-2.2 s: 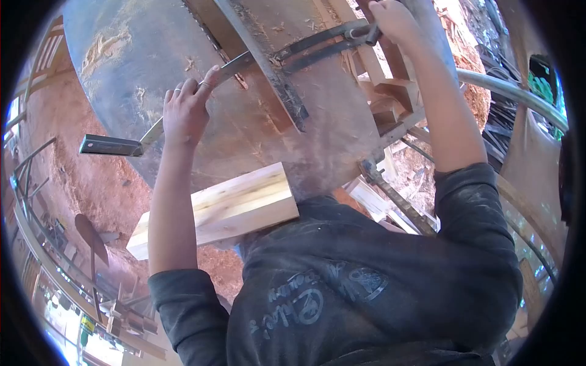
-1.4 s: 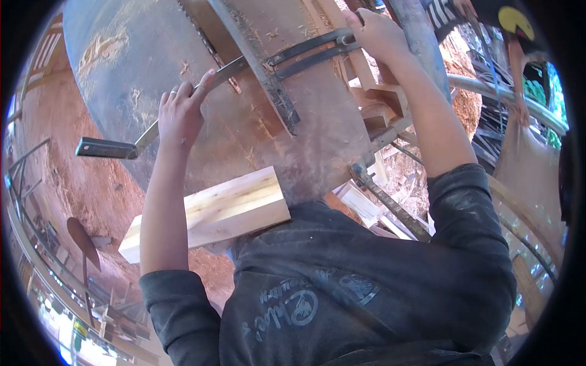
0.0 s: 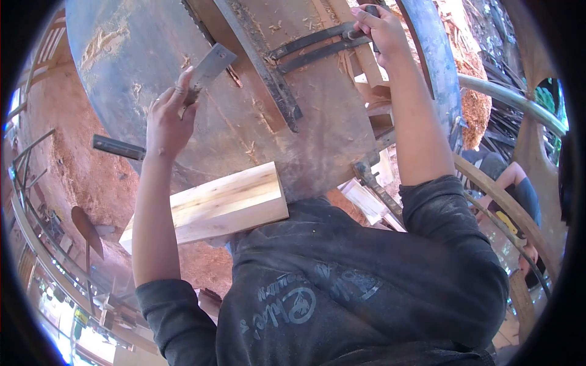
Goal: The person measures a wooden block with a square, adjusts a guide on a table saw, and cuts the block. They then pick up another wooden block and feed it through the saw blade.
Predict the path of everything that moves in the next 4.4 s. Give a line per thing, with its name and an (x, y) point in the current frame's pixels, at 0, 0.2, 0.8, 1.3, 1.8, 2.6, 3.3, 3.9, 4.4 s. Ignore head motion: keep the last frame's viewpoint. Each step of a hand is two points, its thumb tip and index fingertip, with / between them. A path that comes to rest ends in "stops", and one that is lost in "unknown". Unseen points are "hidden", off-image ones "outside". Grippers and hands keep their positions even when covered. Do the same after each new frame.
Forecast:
steel try square with black handle: (172, 110) (170, 107) (180, 106) (181, 114) (191, 120) (168, 106) stops
metal saw fence with slotted arms: (249, 48) (247, 47) (250, 47) (251, 42) (255, 48) (258, 57) (259, 58) (257, 58) (255, 52)
metal T-handle clamp screw: (373, 26) (373, 27) (373, 25) (373, 20) (372, 20) (366, 29) (369, 23) (366, 35) (374, 29)
left hand: (193, 102)/(191, 66) (200, 92)/(177, 64) (233, 74)/(200, 60) (225, 93)/(207, 82) (232, 99)/(223, 91) (224, 79)/(205, 77) (229, 77)/(208, 78) stops
right hand: (356, 13)/(357, 15) (354, 11)/(356, 12) (353, 11)/(354, 14) (356, 26)/(360, 16) (355, 24)/(355, 17) (356, 24)/(355, 16) (355, 29)/(360, 19) (370, 41)/(359, 27) (276, 129)/(267, 124)

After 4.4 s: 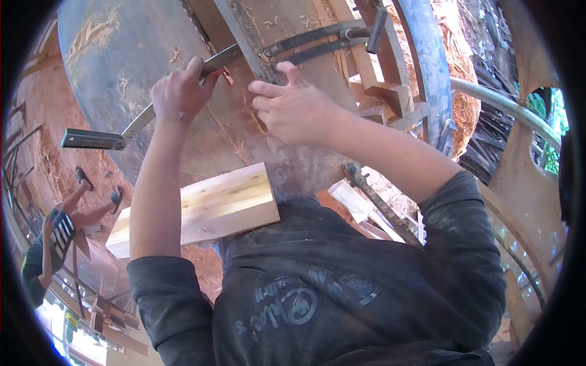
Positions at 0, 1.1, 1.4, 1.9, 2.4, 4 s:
steel try square with black handle: (156, 107) (152, 109) (148, 107) (100, 45) (105, 28) (105, 22)
metal saw fence with slotted arms: (249, 48) (247, 46) (247, 46) (247, 46) (247, 46) (220, 8)
metal T-handle clamp screw: (376, 30) (372, 20) (367, 25) (365, 20) (360, 18) (373, 23)
left hand: (219, 71)/(198, 76) (219, 71)/(198, 76) (216, 68)/(194, 72) (177, 1)/(154, 5) outside outside
right hand: (268, 130)/(259, 124) (355, 16)/(375, 24) (352, 13)/(353, 15) (353, 12)/(350, 15) (350, 14)/(349, 15) outside

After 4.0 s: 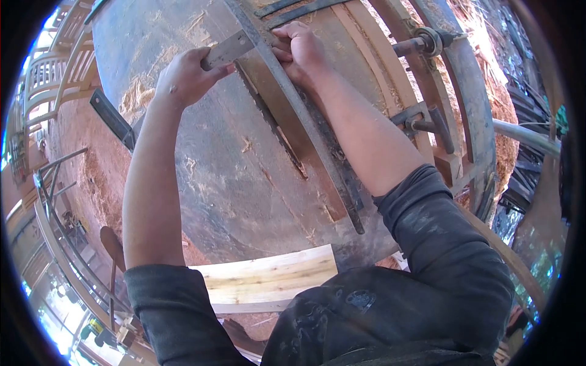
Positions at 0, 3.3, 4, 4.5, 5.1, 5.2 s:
steel try square with black handle: (160, 101) (164, 99) (213, 198) (218, 200) stops
metal saw fence with slotted arms: (288, 94) (324, 150) stops
left hand: (234, 69)/(211, 67) (234, 70)/(213, 68) (285, 160)/(259, 162) (288, 163)/(264, 163) stops
right hand: (278, 30)/(292, 32) outside (245, 96)/(245, 90) (254, 106)/(253, 100) (272, 119)/(264, 93) (331, 111)/(327, 71)

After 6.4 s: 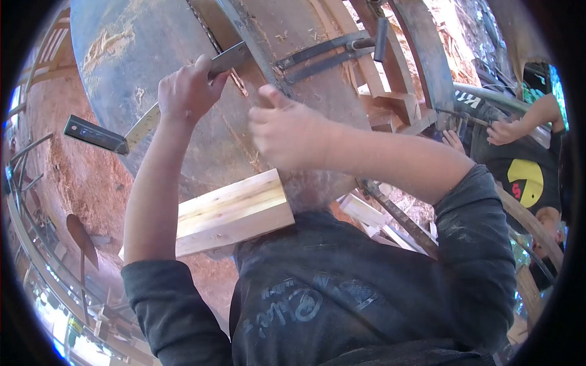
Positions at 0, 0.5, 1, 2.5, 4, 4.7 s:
steel try square with black handle: (157, 111) (159, 111) (159, 112) (118, 45) (147, 161) (146, 167)
metal saw fence with slotted arms: (259, 55) (258, 52) (258, 55) (239, 26) stops
left hand: (225, 72)/(204, 74) (227, 73)/(204, 74) (229, 74)/(204, 74) (187, 5)/(167, 10) (191, 136)/(171, 139) (191, 132)/(167, 140)
right hand: (279, 150)/(277, 144) (292, 115)/(274, 99) (275, 139)/(263, 133) (360, 19)/(371, 32) (369, 20)/(371, 17) outside

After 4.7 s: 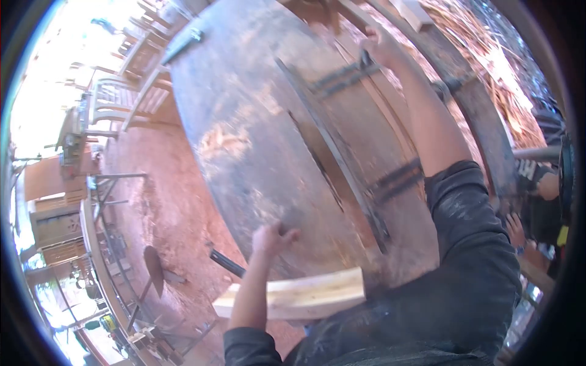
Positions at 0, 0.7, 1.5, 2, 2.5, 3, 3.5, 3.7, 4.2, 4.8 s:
steel try square with black handle: (259, 252) (260, 252) (264, 249) outside outside hidden hidden hidden hidden hidden
metal T-handle clamp screw: hidden hidden (446, 153) (433, 162) stops
left hand: (299, 234)/(278, 234) (298, 231)/(279, 229) (301, 233)/(284, 232) outside outside (329, 323)/(334, 312) (329, 323)/(335, 313) (328, 320)/(334, 311) (331, 319)/(336, 308) (332, 311)/(325, 300)
right hand: (359, 40)/(365, 37) (382, 83)/(383, 69) (446, 142)/(451, 145) outside/(328, 343) outside unknown

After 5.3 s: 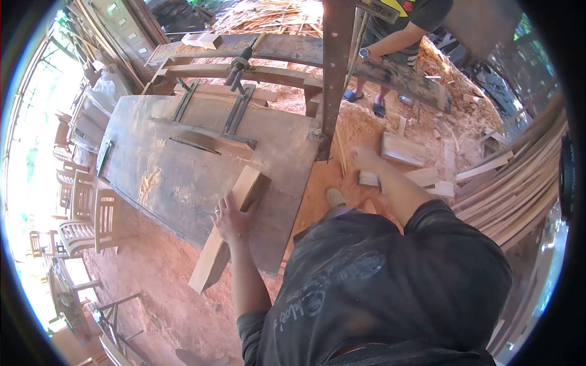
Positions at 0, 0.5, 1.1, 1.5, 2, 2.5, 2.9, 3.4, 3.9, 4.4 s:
right hand: (351, 159)/(353, 157) (379, 226)/(381, 227) (368, 183)/(368, 183) (383, 171)/(383, 173) (375, 175)/(376, 177) (364, 186)/(365, 187) (365, 188)/(366, 189) (365, 182)/(366, 182) stops

